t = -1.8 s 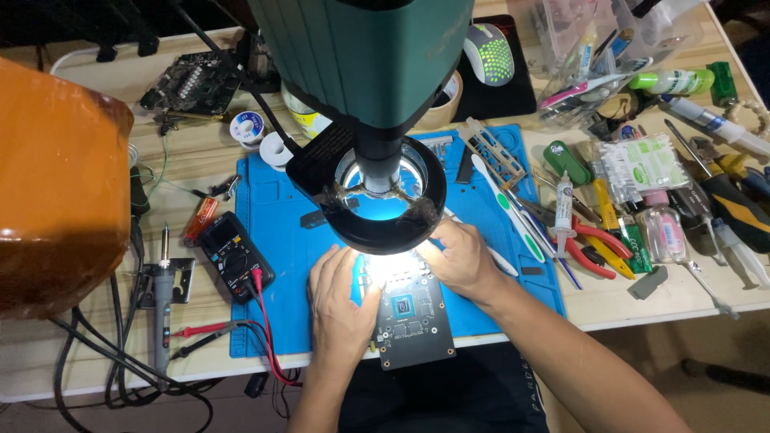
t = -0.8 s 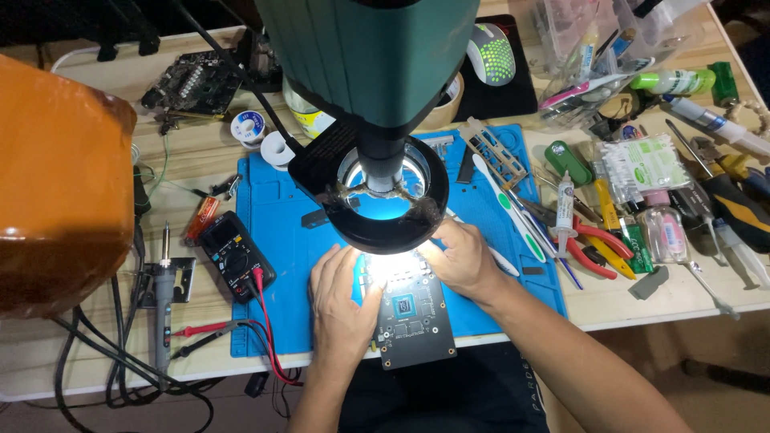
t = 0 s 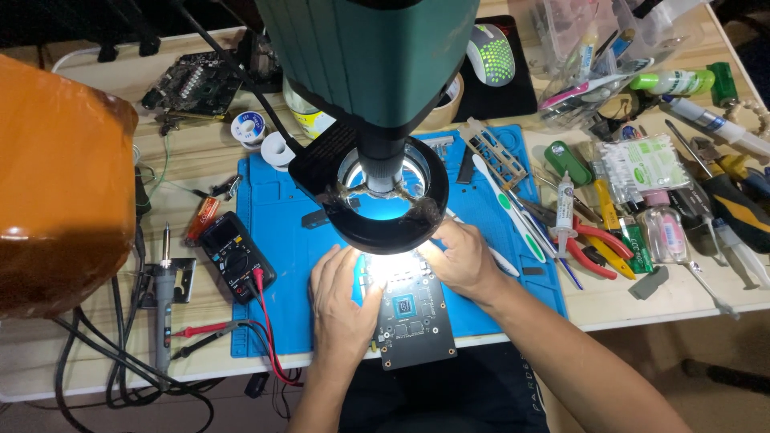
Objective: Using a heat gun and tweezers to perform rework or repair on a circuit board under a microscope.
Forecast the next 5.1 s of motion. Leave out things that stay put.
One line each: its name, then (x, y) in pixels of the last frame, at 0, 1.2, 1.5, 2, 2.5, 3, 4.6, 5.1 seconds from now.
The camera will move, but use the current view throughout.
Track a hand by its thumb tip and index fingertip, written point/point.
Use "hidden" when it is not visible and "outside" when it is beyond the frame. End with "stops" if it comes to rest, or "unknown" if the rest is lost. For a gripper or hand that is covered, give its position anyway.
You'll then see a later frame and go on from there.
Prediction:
right hand: (418, 241)/(410, 226) (416, 243)/(413, 232) (417, 242)/(411, 230) (414, 242)/(408, 230) (417, 242)/(411, 228) (417, 241)/(412, 229) (412, 240)/(414, 239) (411, 244)/(418, 243)

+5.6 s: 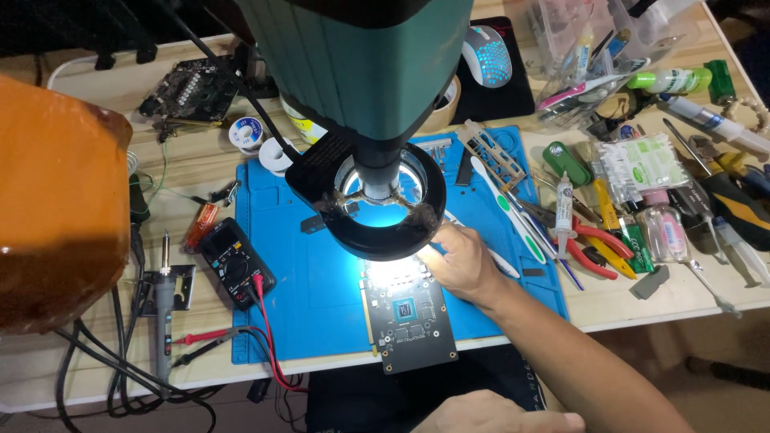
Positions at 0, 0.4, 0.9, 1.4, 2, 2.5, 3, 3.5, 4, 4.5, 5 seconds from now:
left hand: outside/(574, 413) outside/(564, 400) outside/(560, 390) outside/(559, 383) outside/(548, 380) outside/(547, 378) outside/(539, 370) outside/(507, 352) (495, 429)/(496, 350) (375, 321)/(365, 283) (337, 291)/(330, 267)

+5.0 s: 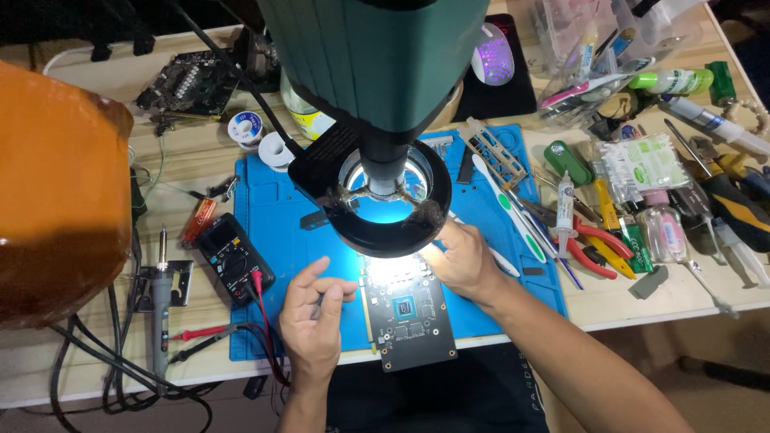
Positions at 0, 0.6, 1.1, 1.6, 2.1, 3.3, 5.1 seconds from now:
metal tweezers: hidden hidden hidden hidden hidden (513, 298) outside
left hand: (337, 288)/(329, 264) (339, 286)/(329, 259) (341, 286)/(332, 259) (340, 286)/(329, 258) (341, 286)/(329, 257) outside outside
right hand: (414, 242)/(407, 229) (414, 243)/(408, 227) (417, 243)/(413, 231) (412, 244)/(410, 231) (413, 244)/(409, 229) (482, 290)/(480, 285) outside

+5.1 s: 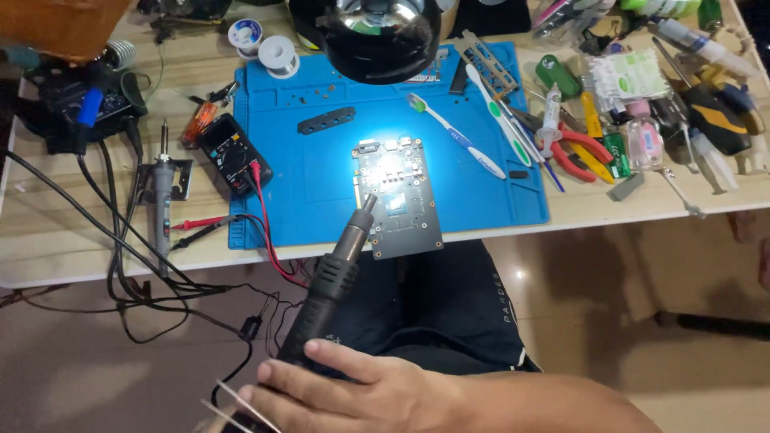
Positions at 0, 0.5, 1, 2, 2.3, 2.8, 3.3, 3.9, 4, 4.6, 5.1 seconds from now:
black heat gun: (327, 289) (325, 272) (326, 265) (294, 218) (263, 211) (240, 222) (218, 232) (194, 243) (196, 245) (191, 232) (220, 231)
metal tweezers: (241, 411) (251, 370) (237, 326) (463, 126) (514, 178) (539, 99) (489, 120) hidden hidden hidden hidden
flat dark metal plate: (326, 120) (326, 120) (326, 120) (326, 120) (326, 120) (326, 120) (326, 120) (320, 121) (321, 120) (411, 141) (419, 160)
right hand: outside/(246, 404) (274, 408)/(237, 402) (318, 358)/(263, 343) (433, 128)/(429, 125) (494, 173)/(504, 154) (543, 111)/(530, 101) (488, 116)/(486, 114) (330, 96)/(343, 94) (326, 96)/(336, 90) (428, 152)/(438, 149) (433, 177)/(431, 153)

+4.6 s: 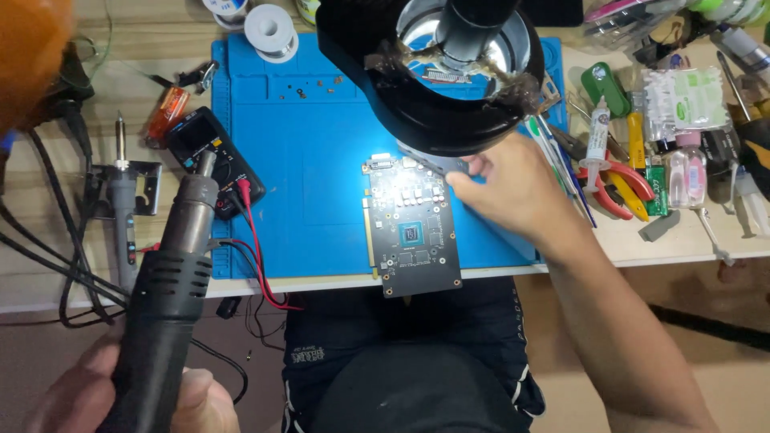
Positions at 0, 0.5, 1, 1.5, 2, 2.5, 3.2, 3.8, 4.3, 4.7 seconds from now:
black heat gun: (165, 307) (204, 304) (211, 307) (211, 310) (214, 310) (274, 328) (297, 316) (316, 287) (323, 300) (316, 310)
metal tweezers: hidden hidden hidden hidden hidden (509, 163) (514, 171) (534, 200) (541, 270) (530, 257)
flat dark metal plate: (436, 160) (440, 178) stops
left hand: (173, 359)/(94, 361) (229, 357)/(133, 358) (237, 353)/(156, 353) (237, 365)/(162, 358) (234, 364)/(233, 359) (297, 365)/(246, 331) (377, 289)/(331, 240) (386, 276)/(347, 226) (399, 278)/(361, 222) (402, 278)/(401, 255)
right hand: (457, 178)/(470, 176) (456, 203)/(457, 174) (461, 199)/(456, 174) (459, 195)/(452, 168) (453, 200)/(451, 170) (527, 170)/(532, 151) (527, 181)/(525, 164) (543, 212)/(536, 200) (537, 282)/(536, 270) (524, 260)/(520, 249)

